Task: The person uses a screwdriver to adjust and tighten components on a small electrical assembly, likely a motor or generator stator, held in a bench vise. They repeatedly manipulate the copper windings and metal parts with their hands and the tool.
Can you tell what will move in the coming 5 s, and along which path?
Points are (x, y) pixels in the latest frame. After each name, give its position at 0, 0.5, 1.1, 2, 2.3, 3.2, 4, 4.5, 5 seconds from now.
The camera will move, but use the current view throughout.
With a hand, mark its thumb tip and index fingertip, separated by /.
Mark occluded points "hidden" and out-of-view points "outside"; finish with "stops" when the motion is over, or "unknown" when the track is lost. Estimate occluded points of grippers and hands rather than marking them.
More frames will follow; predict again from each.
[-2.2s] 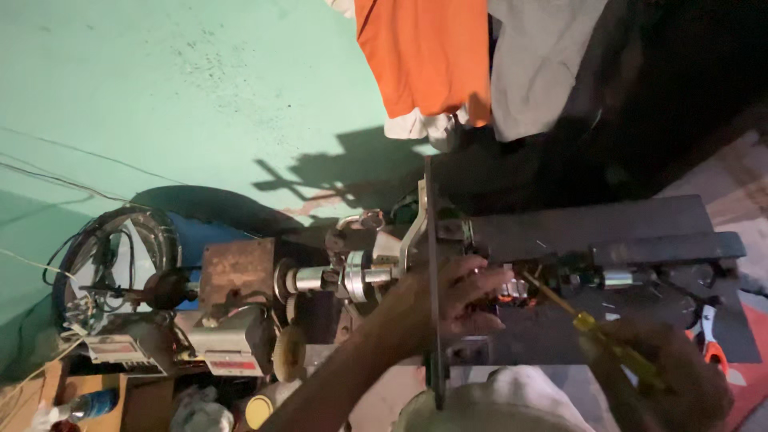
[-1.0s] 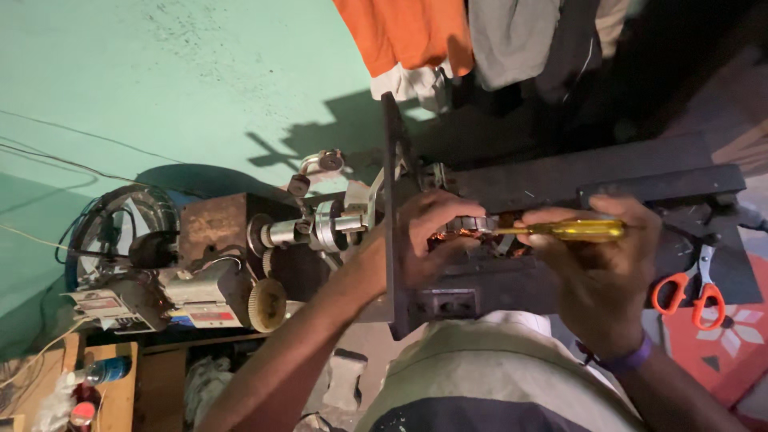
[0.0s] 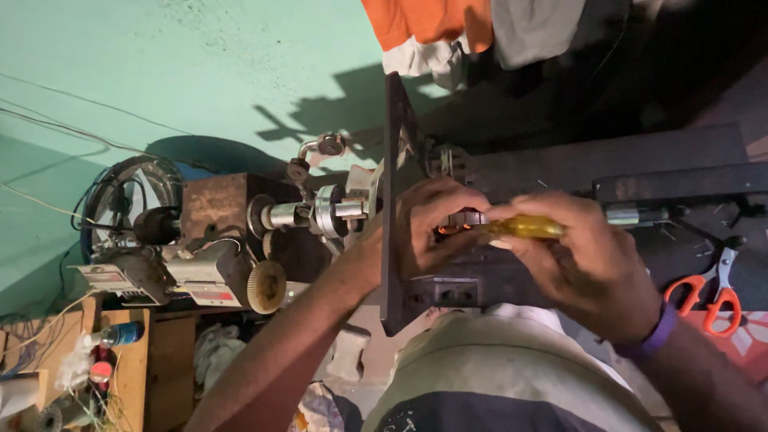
yellow-handled screwdriver: (516, 227) (532, 223) (551, 218) (559, 219) (558, 218) (554, 225) (557, 226) (528, 252) (549, 244)
left hand: (479, 242)/(481, 205) (472, 229)/(484, 203) (479, 241)/(484, 213) (460, 233)/(475, 203) (463, 230)/(477, 202) (471, 243)/(453, 131) (485, 239)/(444, 129) (485, 239)/(445, 130) (494, 253)/(462, 133)
right hand: (514, 248)/(536, 206) (460, 269)/(431, 236) (533, 229)/(572, 191) (545, 227)/(585, 199) (544, 223)/(579, 199) (531, 231)/(577, 202) (538, 230)/(582, 207) (509, 251)/(544, 248) (526, 250)/(567, 233)

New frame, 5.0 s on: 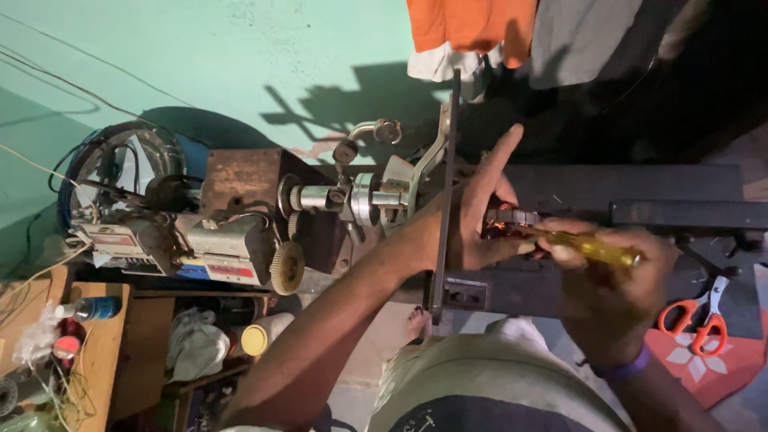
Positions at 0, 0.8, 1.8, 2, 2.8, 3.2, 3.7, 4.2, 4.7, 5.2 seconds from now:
yellow-handled screwdriver: (581, 245) (579, 250) (535, 153) (525, 146) (568, 197) (589, 211) (570, 213) (535, 221) (566, 237) (553, 235)
copper-wound motor stator: (511, 221) (511, 218) (493, 208) (495, 210) (494, 210) (498, 215) (498, 215) (494, 215) (499, 219) (506, 219)
left hand: (519, 250)/(509, 128) (504, 233)/(528, 158) (469, 225)/(483, 190) (470, 225)/(484, 193) (477, 226)/(478, 200) (480, 235)/(474, 201) (488, 239)/(494, 197) (485, 246)/(497, 191) (491, 236)/(504, 194) (520, 233)/(512, 196)
right hand: (556, 248)/(600, 235) (559, 254)/(606, 250) (526, 167)/(567, 71) (519, 163)/(551, 58) (551, 205)/(620, 123) (573, 221)/(654, 161) (547, 223)/(592, 165) (525, 234)/(546, 193) (551, 227)/(560, 219) (540, 235)/(580, 224)

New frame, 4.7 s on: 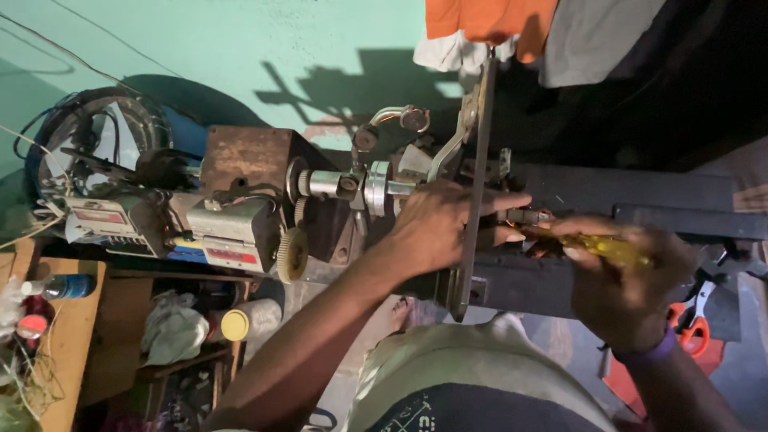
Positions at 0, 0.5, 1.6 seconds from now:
yellow-handled screwdriver: (594, 245) (585, 243) (623, 286)
copper-wound motor stator: (521, 222) (531, 222) (547, 222)
left hand: (512, 238)/(528, 197) (544, 237)/(539, 200) (536, 236)/(541, 213)
right hand: (578, 234)/(591, 227) (570, 242)/(614, 234) (595, 291)/(628, 274)

